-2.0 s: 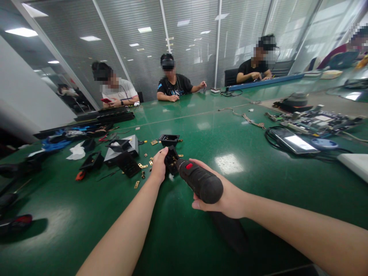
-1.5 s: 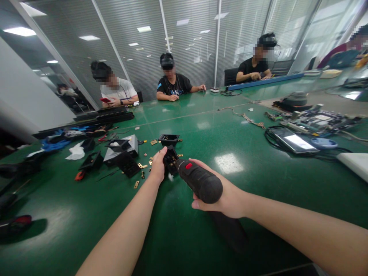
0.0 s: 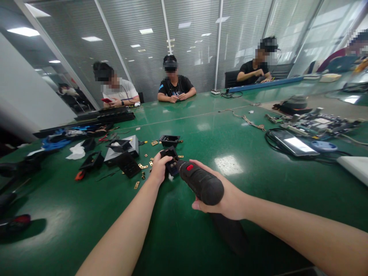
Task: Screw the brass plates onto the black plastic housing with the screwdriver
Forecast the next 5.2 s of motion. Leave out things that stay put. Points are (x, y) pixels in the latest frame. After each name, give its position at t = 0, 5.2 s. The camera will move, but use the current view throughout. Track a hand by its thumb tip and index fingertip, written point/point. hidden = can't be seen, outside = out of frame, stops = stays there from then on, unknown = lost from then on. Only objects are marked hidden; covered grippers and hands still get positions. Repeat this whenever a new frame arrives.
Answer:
right hand: (188, 212)/(186, 160) (187, 207)/(183, 171)

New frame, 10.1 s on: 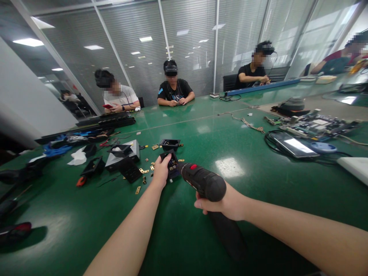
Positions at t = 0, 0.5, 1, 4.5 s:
black cordless screwdriver: (207, 187) (206, 192) (205, 186) (203, 201)
right hand: (192, 212)/(186, 179) (196, 213)/(187, 180) (197, 206)/(192, 184) (196, 229)/(180, 178)

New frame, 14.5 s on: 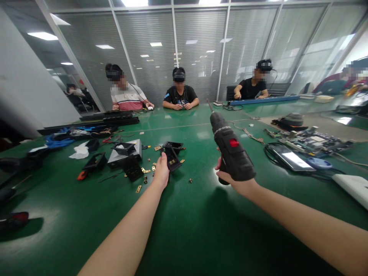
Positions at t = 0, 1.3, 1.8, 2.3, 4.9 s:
black cordless screwdriver: (231, 152) (223, 169) (223, 168) (223, 169) (218, 184)
right hand: (214, 175)/(217, 168) (227, 186)/(222, 180) (227, 186)/(222, 180) (225, 186)/(220, 179) (216, 207)/(205, 190)

